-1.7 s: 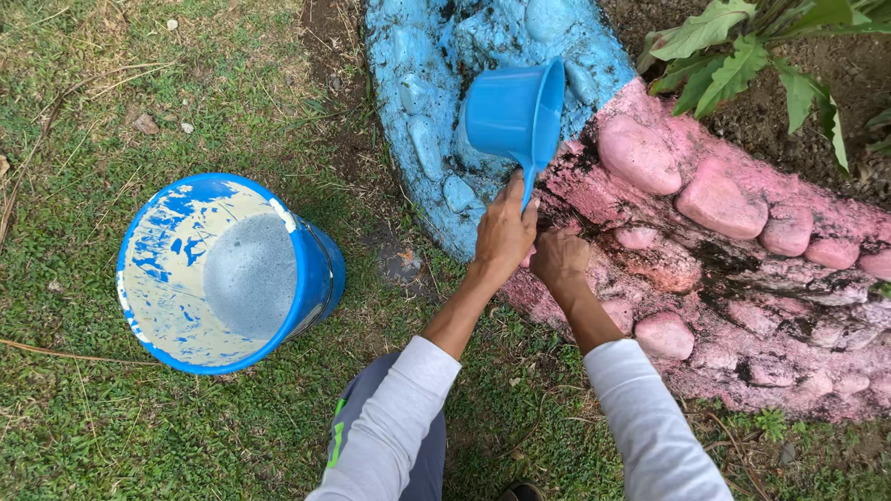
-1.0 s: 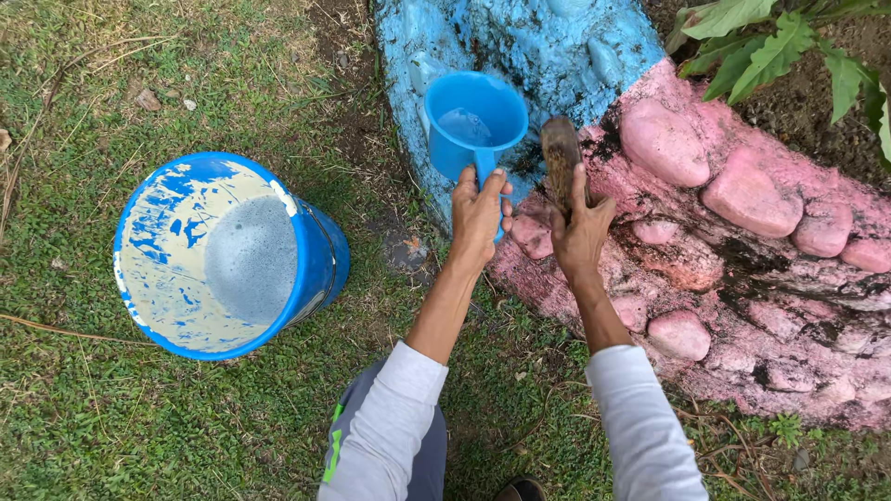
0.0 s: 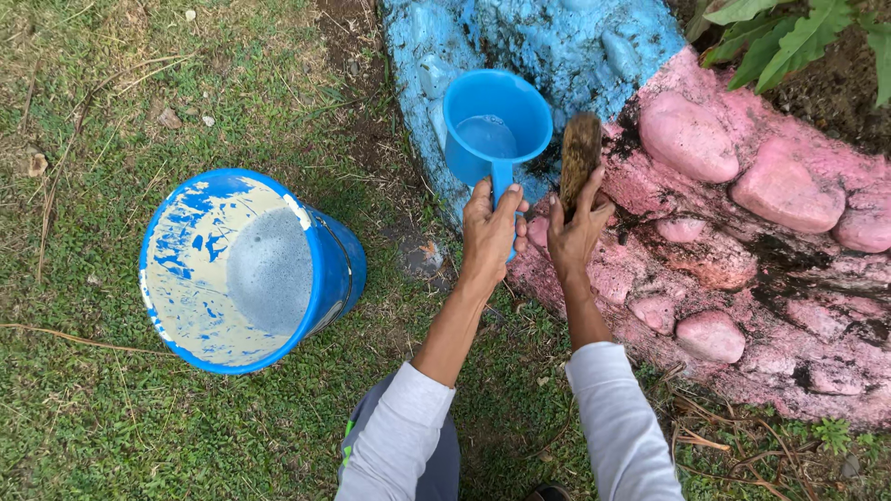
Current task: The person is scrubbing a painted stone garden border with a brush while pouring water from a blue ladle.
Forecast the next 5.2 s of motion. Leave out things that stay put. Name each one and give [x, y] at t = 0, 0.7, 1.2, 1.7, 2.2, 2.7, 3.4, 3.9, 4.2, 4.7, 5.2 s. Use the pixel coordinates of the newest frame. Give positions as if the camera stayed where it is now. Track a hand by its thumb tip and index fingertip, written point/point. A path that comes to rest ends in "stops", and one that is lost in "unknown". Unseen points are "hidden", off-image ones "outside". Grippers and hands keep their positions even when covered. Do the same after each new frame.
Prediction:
blue plastic ladle: [496, 129] [516, 110] [530, 117] [533, 113] [538, 114] [530, 106] [554, 77] [572, 79] [531, 122] [507, 114] [510, 106]
wooden scrub brush: [579, 163] [586, 144] [589, 188] [593, 165] [590, 194] [611, 177] [596, 252] [588, 250] [584, 256] [618, 182] [614, 169]
left hand: [517, 187]/[517, 186] [535, 193]/[531, 180] [550, 199]/[543, 179] [551, 197]/[544, 176] [555, 197]/[551, 180] [551, 193]/[546, 182] [568, 184]/[552, 151] [585, 181]/[569, 142] [546, 184]/[545, 179] [527, 177]/[528, 171] [531, 180]/[530, 167]
right hand: [554, 203]/[603, 170] [560, 189]/[612, 153] [567, 216]/[613, 190] [567, 208]/[616, 178] [565, 220]/[614, 192] [586, 216]/[639, 183] [593, 278]/[615, 260] [583, 276]/[607, 256] [576, 287]/[605, 253] [590, 209]/[632, 179] [588, 210]/[629, 179]

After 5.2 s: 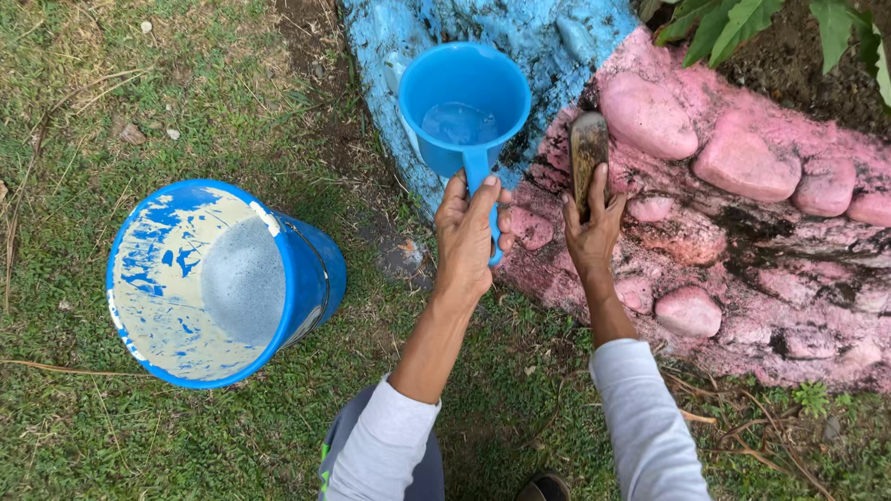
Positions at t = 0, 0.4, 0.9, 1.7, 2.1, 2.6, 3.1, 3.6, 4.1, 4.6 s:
blue plastic ladle: [464, 111] [469, 117] [472, 119] [474, 107] [482, 101] [487, 96] [488, 104] [502, 105] [503, 102] [505, 110]
wooden scrub brush: [589, 163] [593, 189] [589, 177] [601, 160] [595, 143] [592, 155] [605, 146] [597, 122] [588, 149] [589, 130]
left hand: [493, 184]/[492, 170] [498, 187]/[497, 182] [498, 192]/[499, 188] [499, 187]/[501, 181] [510, 189]/[506, 166] [515, 182]/[513, 167] [514, 193]/[514, 177] [525, 199]/[524, 183] [529, 197]/[527, 176] [528, 204]/[527, 183]
right hand: [568, 206]/[604, 171] [569, 213]/[606, 181] [572, 208]/[604, 177] [580, 203]/[614, 173] [572, 185]/[606, 153] [557, 210]/[602, 166] [566, 188]/[611, 149] [567, 170]/[609, 126] [559, 196]/[600, 155] [560, 161]/[607, 122]

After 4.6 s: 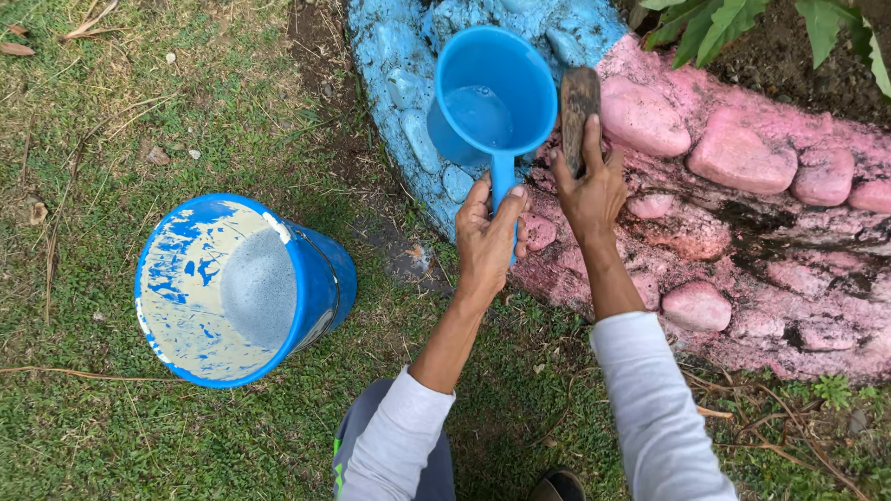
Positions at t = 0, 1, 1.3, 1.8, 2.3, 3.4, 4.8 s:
blue plastic ladle: [491, 102] [564, 21] [520, 49] [475, 121] [465, 101] [457, 83] [439, 92]
wooden scrub brush: [581, 120] [612, 204] [607, 166] [589, 89] [586, 74] [555, 179] [569, 156]
left hand: [519, 191]/[518, 171] [566, 141]/[562, 99] [540, 141]/[533, 115] [493, 182]/[496, 173] [493, 175]/[497, 169] [488, 164]/[480, 141] [469, 162]/[473, 152]
right hand: [555, 152]/[598, 111] [610, 241]/[630, 196] [602, 211]/[625, 164] [574, 131]/[603, 85] [566, 117]/[601, 73] [564, 214]/[561, 178] [586, 197]/[575, 156]

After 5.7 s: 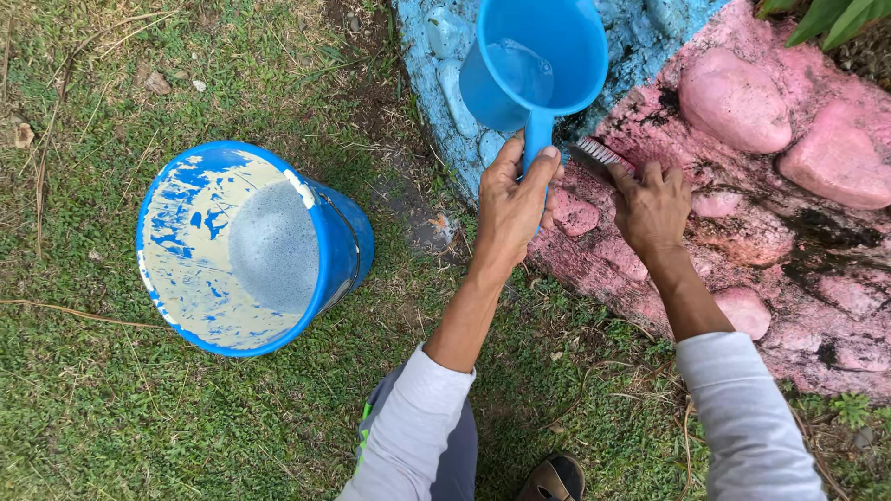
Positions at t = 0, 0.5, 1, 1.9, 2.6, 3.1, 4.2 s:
blue plastic ladle: [533, 64] [549, 60] [556, 56] [191, 232] [226, 230] [349, 90] [363, 158]
wooden scrub brush: [603, 163] [614, 203] [607, 204] [550, 167] [549, 168] [537, 184] [467, 131]
left hand: [552, 152]/[546, 125] [556, 177]/[551, 134] [559, 153]/[551, 124] [213, 267]/[208, 286] [209, 265]/[231, 279] [377, 166]/[370, 172] [402, 217]/[404, 224]
right hand: [616, 190]/[611, 166] [610, 212]/[626, 190] [615, 220]/[627, 197] [544, 173]/[553, 138] [548, 188]/[563, 147] [534, 204]/[560, 185] [469, 171]/[465, 131]

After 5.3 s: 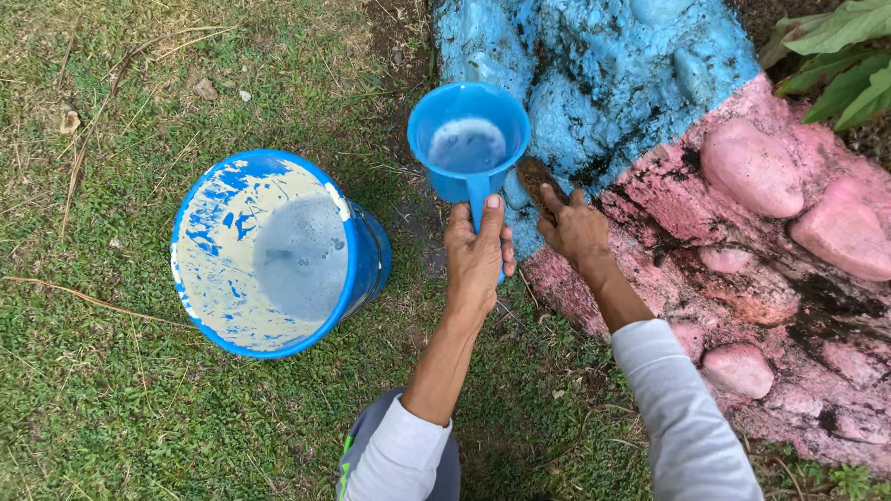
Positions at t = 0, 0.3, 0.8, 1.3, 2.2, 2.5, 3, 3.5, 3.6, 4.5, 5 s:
blue plastic ladle: [468, 143] [514, 147] [575, 155] [600, 178] [603, 181] [617, 178] [613, 184] [619, 184] [617, 188] [619, 176] [657, 173]
wooden scrub brush: [543, 189] [544, 188] [660, 290] [652, 258] [656, 259] [666, 261] [650, 249] [650, 286] [649, 284] [621, 257] [635, 278]
left hand: [494, 202]/[495, 214] [519, 209]/[528, 223] [582, 230]/[579, 242] [600, 246]/[601, 260] [613, 252]/[615, 263] [621, 257]/[624, 268] [620, 262]/[617, 268] [618, 265]/[616, 273] [619, 264]/[615, 272] [606, 266]/[599, 269] [667, 280]/[648, 236]
right hand: [538, 225]/[543, 188] [524, 199]/[531, 176] [653, 330]/[669, 294] [659, 295]/[650, 267] [664, 297]/[657, 267] [668, 297]/[669, 269] [664, 289]/[655, 260] [654, 327]/[657, 295] [646, 320]/[646, 290] [609, 293]/[619, 262] [615, 310]/[633, 281]

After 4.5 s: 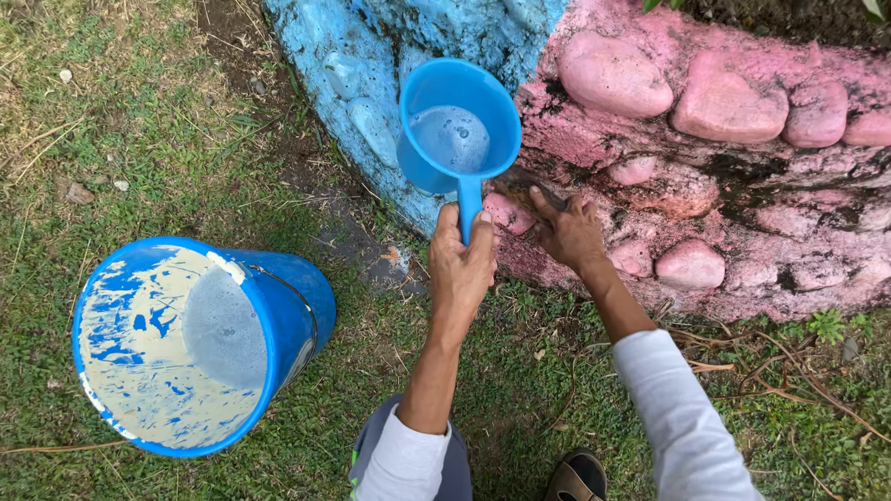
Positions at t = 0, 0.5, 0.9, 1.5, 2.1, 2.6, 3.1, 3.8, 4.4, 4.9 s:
blue plastic ladle: [458, 129] [493, 111] [496, 109] [468, 168] [470, 198] [423, 190] [454, 188] [485, 151] [508, 144] [507, 143]
wooden scrub brush: [533, 193] [552, 207] [552, 212] [541, 205] [550, 181] [555, 198] [540, 192] [596, 158] [630, 171] [604, 169]
left hand: [487, 214]/[485, 220] [547, 201]/[516, 169] [552, 198]/[519, 167] [526, 233]/[512, 209] [510, 237]/[499, 222] [453, 234]/[453, 230] [478, 231]/[484, 225] [515, 214]/[517, 209] [530, 217]/[537, 206] [530, 220]/[536, 205]
right hand: [537, 231]/[534, 199] [547, 244]/[553, 211] [543, 248]/[548, 227] [531, 244]/[541, 203] [572, 216]/[548, 189] [571, 225]/[549, 204] [547, 220]/[535, 189] [610, 201]/[604, 164] [632, 208]/[630, 169] [607, 213]/[606, 171]

